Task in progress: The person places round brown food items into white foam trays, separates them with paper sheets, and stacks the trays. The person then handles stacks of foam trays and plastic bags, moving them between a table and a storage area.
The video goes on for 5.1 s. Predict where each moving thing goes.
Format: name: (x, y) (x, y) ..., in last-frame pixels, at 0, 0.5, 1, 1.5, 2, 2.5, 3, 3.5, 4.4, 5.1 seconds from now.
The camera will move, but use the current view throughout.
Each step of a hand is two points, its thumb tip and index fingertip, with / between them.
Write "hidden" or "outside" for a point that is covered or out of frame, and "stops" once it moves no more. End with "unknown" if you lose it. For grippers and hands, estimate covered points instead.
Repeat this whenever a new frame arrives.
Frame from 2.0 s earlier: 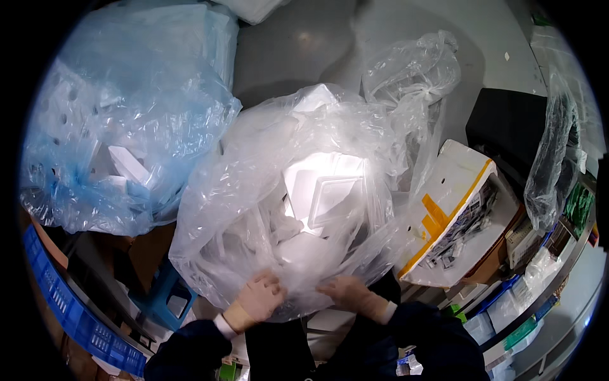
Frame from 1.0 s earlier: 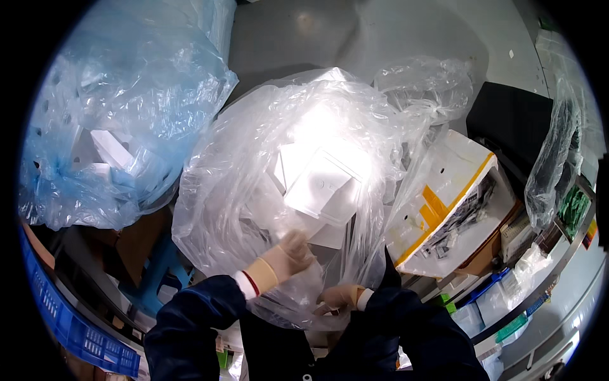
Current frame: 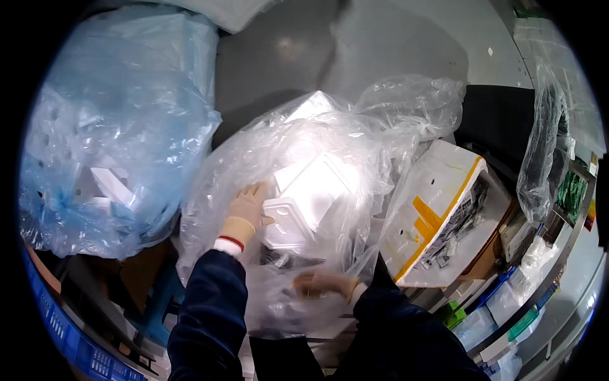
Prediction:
large clear plastic bag: (290, 205) (347, 171) (347, 171) (347, 171) (347, 171) (262, 158) (245, 159) (232, 164) (264, 148) (225, 141)
large bunch of white foam lids: (306, 200) (333, 210) (309, 200) (293, 197) (276, 191) (257, 200) (255, 193) (251, 193) (277, 157) (285, 151)
left hand: (271, 216)/(268, 184) (302, 227)/(292, 216) (282, 213)/(267, 201) (250, 208)/(234, 193) (231, 215)/(214, 205) (259, 249)/(244, 241) (249, 224)/(241, 217) (233, 223)/(226, 219) (234, 195)/(225, 186) (245, 212)/(233, 205)
right hand: (297, 286)/(292, 285) (367, 217)/(366, 213) (342, 198)/(343, 186) (337, 194)/(334, 190) (309, 159)/(302, 162) (289, 152)/(288, 151) (293, 134)/(285, 135) (297, 123)/(284, 128) (328, 156)/(321, 162) (337, 105)/(345, 105)

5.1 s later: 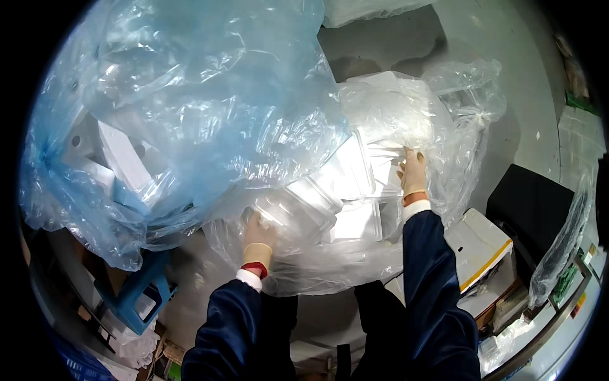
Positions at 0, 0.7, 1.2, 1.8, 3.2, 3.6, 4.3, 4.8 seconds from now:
large bunch of white foam lids: (338, 176) (317, 192) (380, 253) outside (94, 359) (95, 353) (92, 352) (85, 356)
left hand: (270, 227)/(257, 213) (251, 213)/(244, 205) (316, 253)/(319, 246) outside (107, 366)/(108, 359) (122, 364)/(124, 356) (112, 361)/(111, 349) (96, 368)/(94, 354)
right hand: (407, 147)/(410, 148) (364, 146)/(341, 151) (458, 244)/(435, 230) outside unknown

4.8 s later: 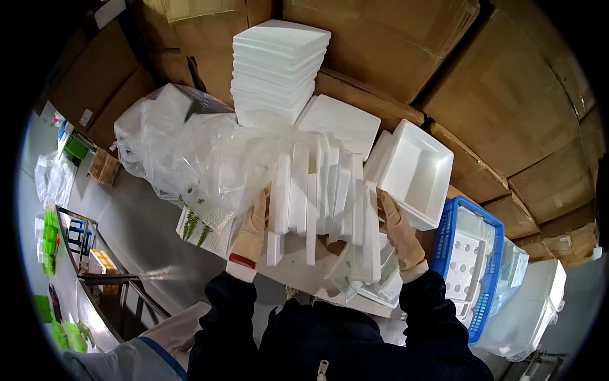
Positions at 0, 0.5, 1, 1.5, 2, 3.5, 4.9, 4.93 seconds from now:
large bunch of white foam lids: (322, 205) (326, 218) (331, 220) (324, 213) (312, 209) (309, 228) stops
left hand: (261, 194)/(272, 191) (269, 202)/(273, 203) (299, 260)/(288, 224) (273, 212)/(259, 195) (287, 239)/(259, 216) (298, 285)/(283, 261) (293, 274)/(273, 247) (287, 270)/(270, 246)
right hand: (386, 194)/(373, 192) (386, 213)/(373, 203) (380, 222)/(372, 208) (375, 218)/(377, 200) (359, 201)/(364, 188) (377, 211)/(361, 211) (364, 202)/(353, 197) (361, 203)/(352, 198)

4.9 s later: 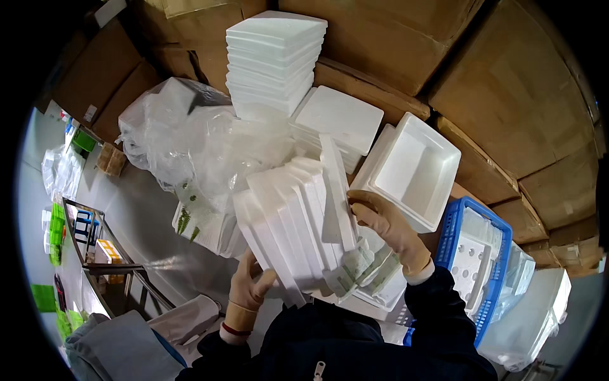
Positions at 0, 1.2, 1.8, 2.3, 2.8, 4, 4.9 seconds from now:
large bunch of white foam lids: (297, 222) (300, 214) (313, 224) (343, 87) (358, 90) (368, 106) hidden
left hand: (276, 268)/(263, 241) (255, 235)/(267, 234) (269, 274)/(272, 254) (326, 172)/(331, 155) (336, 139)/(343, 146) (365, 197)/(372, 199) (399, 369)/(399, 366)
right hand: (356, 202)/(349, 194) (351, 219)/(354, 190) (349, 209)/(352, 186) (389, 118)/(385, 66) (401, 117)/(389, 87) (461, 287)/(439, 255) outside

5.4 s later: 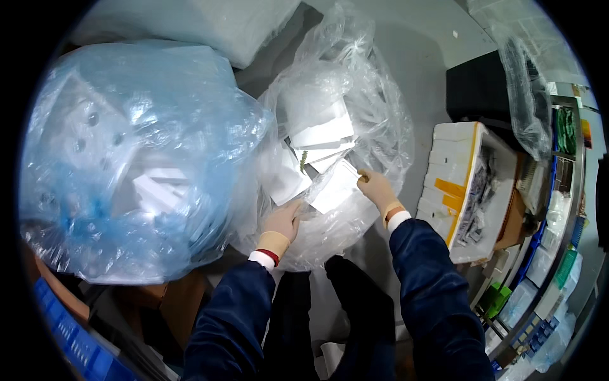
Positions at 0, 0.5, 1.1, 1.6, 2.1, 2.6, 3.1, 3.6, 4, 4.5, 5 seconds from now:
small bunch of white foam lids: (319, 157) (316, 159) (318, 158) (353, 163) (292, 187) (279, 149) (326, 204) (370, 349) hidden hidden hidden
left hand: (296, 218)/(299, 202) (297, 190)/(299, 185) (287, 180)/(288, 179) (292, 186)/(292, 175) (252, 206)/(252, 198) (268, 170)/(244, 156) (277, 248)/(262, 216) (306, 360)/(250, 294) unknown
right hand: (360, 181)/(360, 171) (351, 213)/(356, 207) (353, 209)/(354, 199) (388, 205)/(389, 192) (330, 201)/(323, 187) (330, 142)/(330, 144) (384, 201)/(379, 190) (424, 296)/(408, 265) outside/(340, 355) outside unknown

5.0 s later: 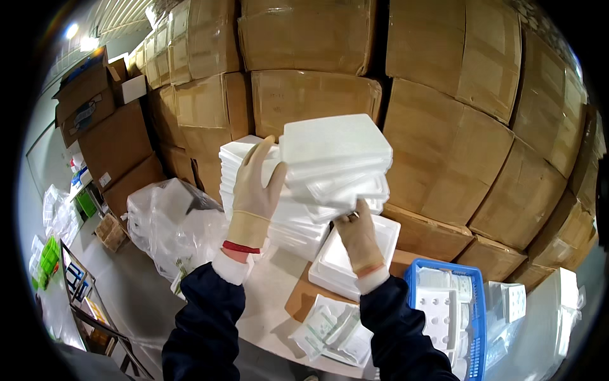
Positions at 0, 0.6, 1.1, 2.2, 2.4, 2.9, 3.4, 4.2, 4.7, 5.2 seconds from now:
large bunch of white foam lids: (300, 217) (300, 217) (300, 217) (300, 217) (300, 217) (300, 217) (300, 217) (300, 217) (305, 185) (304, 191)
small bunch of white foam lids: (335, 164) (300, 149) (291, 144) (251, 145) (248, 142) (251, 143) (248, 130) (257, 139) stops
left hand: (281, 168)/(269, 143) (274, 157)/(261, 143) (257, 170)/(247, 162) (219, 143)/(220, 143) (230, 141)/(218, 137) (221, 148)/(219, 142) (217, 154)/(217, 144) (255, 154)/(246, 131) (280, 208)/(284, 184) (284, 196)/(285, 175)
right hand: (360, 198)/(349, 198) (313, 176)/(303, 196) (313, 161)/(314, 127) (238, 136)/(245, 120) (241, 145)/(244, 127) (251, 154)/(251, 133) (269, 129)/(264, 107) (289, 182)/(286, 156) (339, 167)/(329, 153) (361, 167)/(370, 153)

